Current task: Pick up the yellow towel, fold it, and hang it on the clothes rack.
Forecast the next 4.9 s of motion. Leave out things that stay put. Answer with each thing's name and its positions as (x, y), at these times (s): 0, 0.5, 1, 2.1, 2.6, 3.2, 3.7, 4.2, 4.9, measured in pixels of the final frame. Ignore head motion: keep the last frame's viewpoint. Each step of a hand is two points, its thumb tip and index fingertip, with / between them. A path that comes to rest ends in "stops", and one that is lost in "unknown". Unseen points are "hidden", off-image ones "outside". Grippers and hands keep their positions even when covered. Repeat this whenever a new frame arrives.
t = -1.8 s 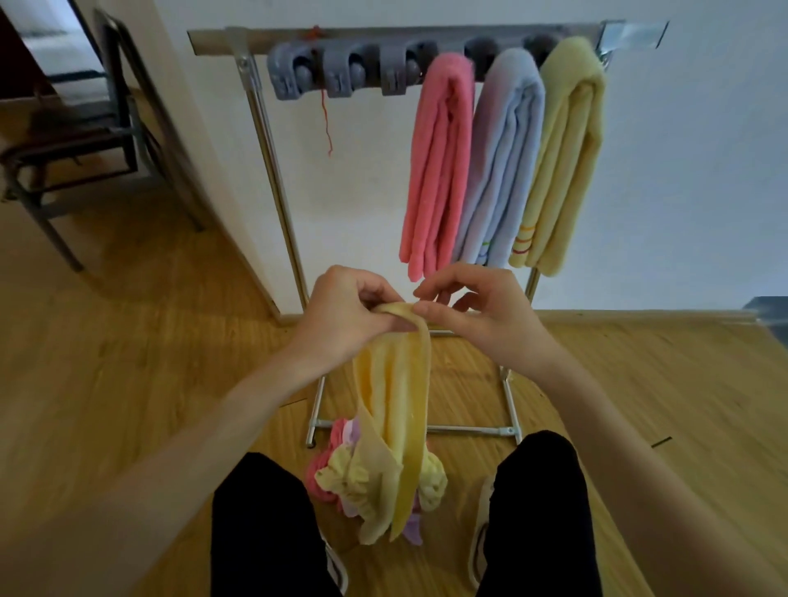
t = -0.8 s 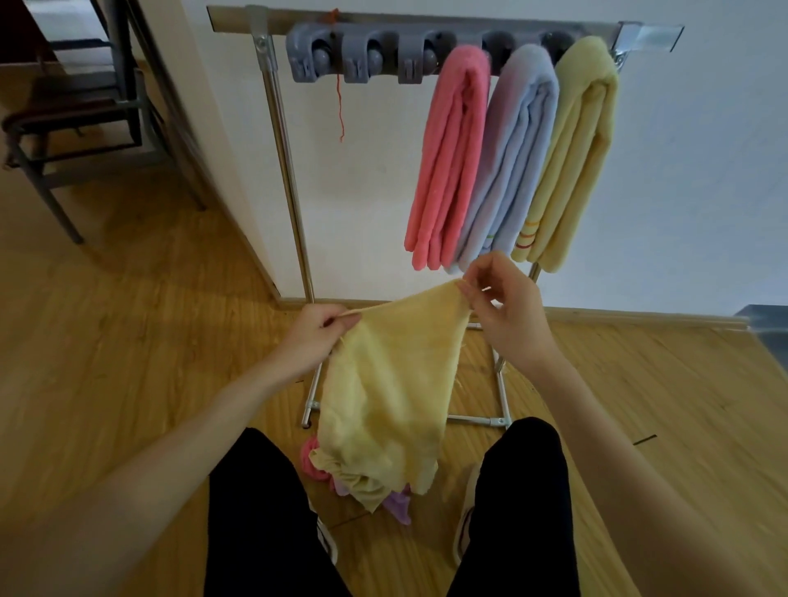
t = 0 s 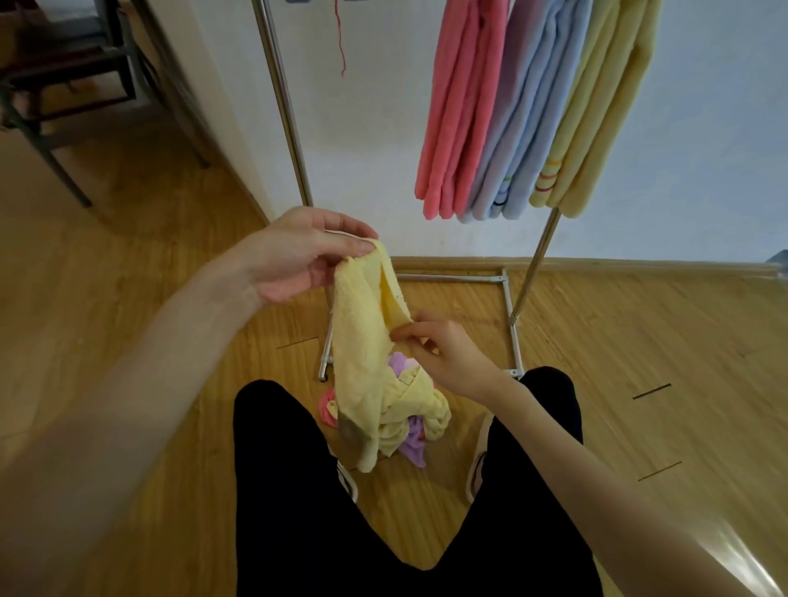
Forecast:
yellow towel: (363, 345) (374, 346) (386, 336) (416, 341) (412, 356) (414, 360) (402, 348) (410, 320) (399, 318)
left hand: (372, 251)/(383, 242) (371, 242)/(378, 234) (317, 233)/(322, 225) (379, 253)/(440, 242) (384, 310)/(425, 309) (433, 260)/(427, 264) (441, 228)/(422, 237) (448, 191)/(428, 196) (389, 357)/(383, 313)
right hand: (407, 341)/(390, 340) (383, 343)/(387, 342) (449, 270)/(451, 263) (470, 218)/(469, 210) (442, 231)/(441, 226) (446, 235)/(450, 228) (444, 227)/(435, 221) (452, 203)/(442, 188) (430, 225)/(420, 214)

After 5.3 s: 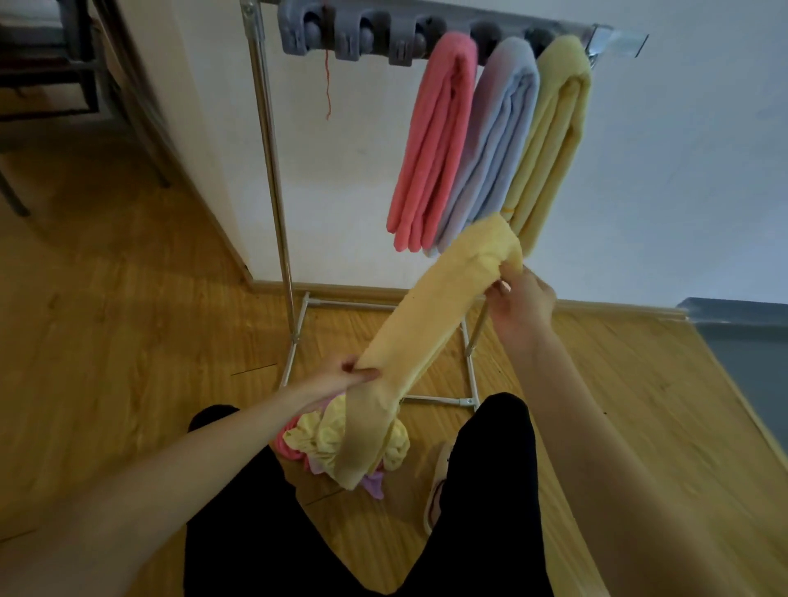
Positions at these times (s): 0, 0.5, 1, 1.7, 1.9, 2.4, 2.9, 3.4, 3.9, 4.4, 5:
yellow towel: (412, 338) (391, 368) (448, 348) (402, 149) (392, 74) outside outside (403, 107) (381, 146) (356, 180) (394, 142)
left hand: (385, 374)/(381, 373) (404, 355)/(373, 347) (411, 340)/(394, 336) (375, 184)/(371, 170) (358, 145)/(366, 149) (342, 26)/(365, 5) (367, 60)/(382, 42) (377, 136)/(382, 90) (372, 206)/(365, 212) (348, 216)/(342, 221) (333, 354)/(334, 349)
right hand: (492, 272)/(495, 261) (444, 401)/(444, 392) (404, 351)/(401, 349) (443, 227)/(409, 216) (442, 169)/(405, 176) (428, 46)/(412, 24) (408, 101)/(413, 49) (418, 119)/(423, 77) (401, 193)/(403, 200) (384, 204)/(384, 197) (386, 366)/(384, 349)

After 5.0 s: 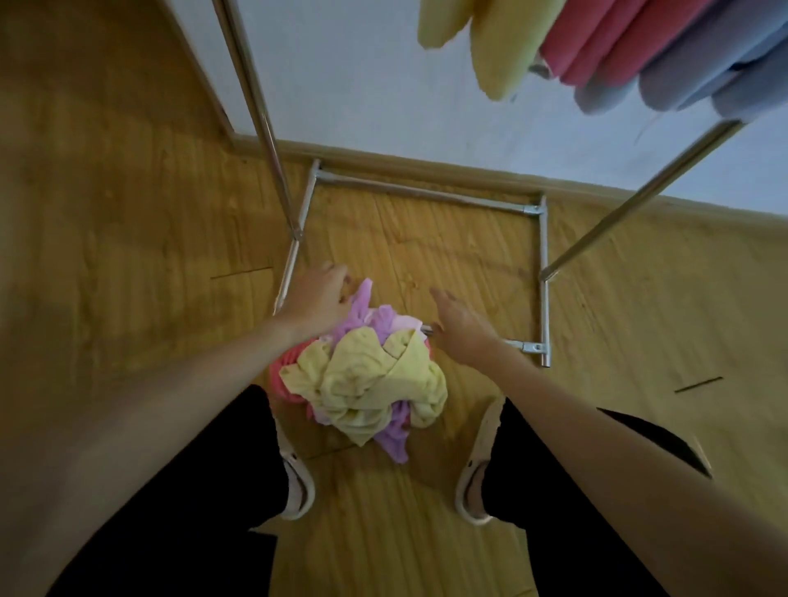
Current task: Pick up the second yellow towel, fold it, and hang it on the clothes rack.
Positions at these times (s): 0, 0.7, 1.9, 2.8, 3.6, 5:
yellow towel: (366, 375) (368, 384) (429, 479) hidden hidden hidden
left hand: (344, 295)/(347, 283) (370, 346)/(373, 344) (446, 379)/(460, 368) unknown
right hand: (435, 323)/(432, 289) (405, 351)/(390, 329) (582, 364)/(584, 376) unknown

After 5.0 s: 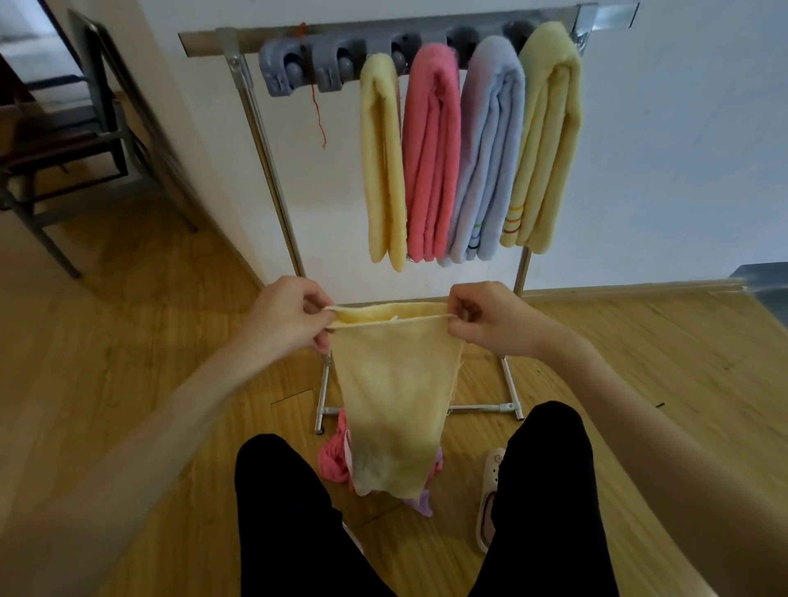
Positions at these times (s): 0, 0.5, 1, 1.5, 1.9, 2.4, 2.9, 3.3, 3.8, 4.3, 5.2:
yellow towel: (394, 394) (409, 388) (422, 362) (405, 389) (405, 400) (422, 403) (410, 384) (411, 367) (414, 349) (434, 316) (377, 354)
left hand: (335, 314)/(339, 312) (341, 319)/(344, 316) (356, 292)/(375, 276) (356, 377)/(409, 366) (379, 360)/(415, 362) (414, 349)/(407, 356) (430, 287)/(417, 285) (428, 260)/(412, 267) (406, 334)/(372, 264) (404, 375)/(402, 378) (414, 308)/(411, 319)
right hand: (449, 324)/(456, 325) (461, 299)/(472, 290) (477, 259)/(470, 258) (433, 273)/(426, 275) (421, 281)/(411, 279) (435, 280)/(426, 279) (434, 275)/(422, 271) (433, 282)/(421, 256) (428, 262)/(424, 244) (494, 208)/(495, 195) (423, 325)/(399, 315)

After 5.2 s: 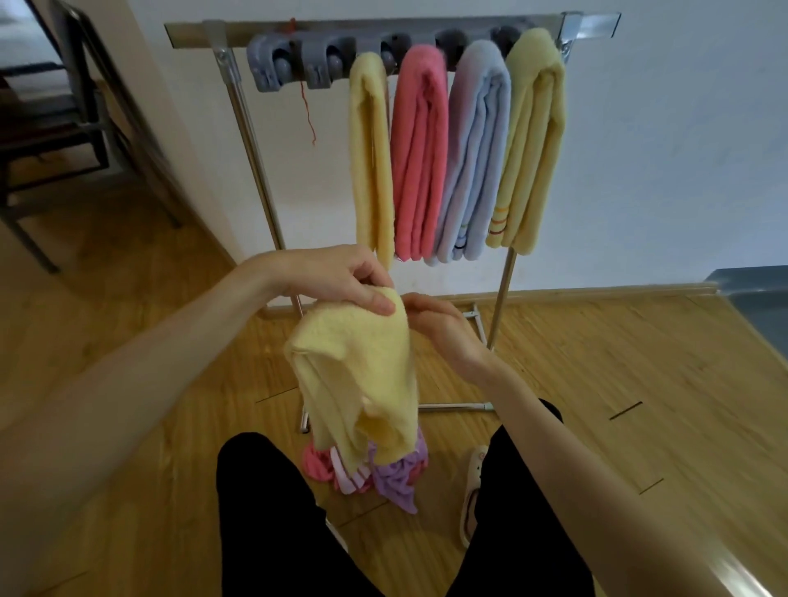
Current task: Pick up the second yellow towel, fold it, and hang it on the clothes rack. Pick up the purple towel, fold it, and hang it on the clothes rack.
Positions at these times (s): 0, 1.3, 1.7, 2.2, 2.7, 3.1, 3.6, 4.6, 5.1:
yellow towel: (363, 351) (370, 94) (372, 31) (376, 78) (406, 149) (412, 143) (420, 156) (403, 164) (409, 235)
left hand: (400, 306)/(397, 316) (301, 77)/(332, 56) (308, 28)/(324, 25) (330, 102)/(350, 65) (355, 154)/(330, 107) (323, 188)/(312, 191) (398, 216)/(367, 204) (361, 240)/(347, 232) (349, 378)/(341, 372)
right hand: (409, 323)/(385, 313) (428, 67)/(390, 77) (406, 46)/(399, 23) (377, 124)/(384, 72) (397, 153)/(397, 102) (407, 181)/(414, 180) (412, 189)/(421, 188) (382, 232)/(382, 218) (405, 381)/(406, 369)

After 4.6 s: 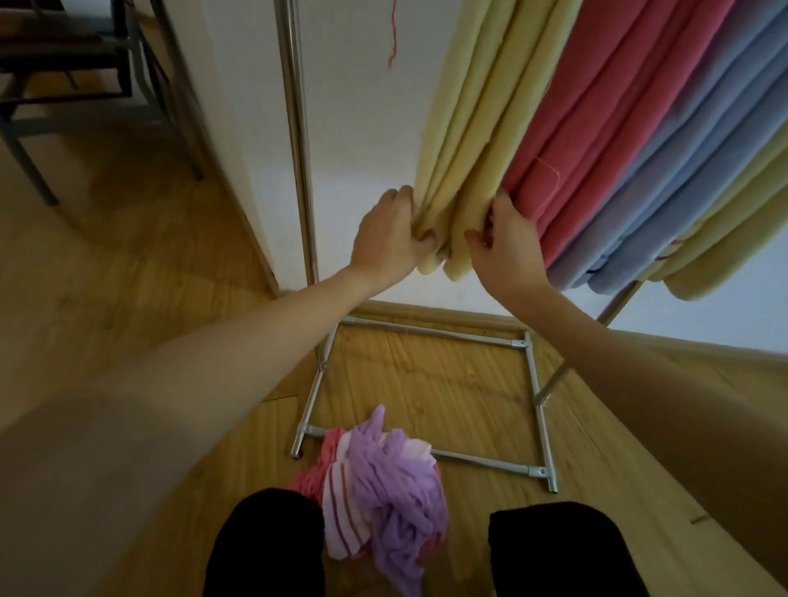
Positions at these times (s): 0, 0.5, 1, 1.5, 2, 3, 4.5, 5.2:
yellow towel: (511, 129) outside stops
purple towel: (394, 492) (394, 492) (395, 463) (393, 463) (409, 485) hidden hidden hidden
left hand: (437, 233)/(416, 216) (368, 423)/(358, 409) (375, 477)/(386, 457) (357, 466)/(359, 473) (350, 432)/(338, 436) (461, 550)/(393, 502) (518, 468)/(476, 489) (410, 354)/(452, 369)
right hand: (477, 225)/(481, 203) (446, 442)/(447, 421) (406, 513)/(411, 505) (400, 507)/(406, 512) (468, 517)/(469, 524) (558, 481)/(565, 480) (730, 301)/(648, 343) (659, 483)/(683, 484)

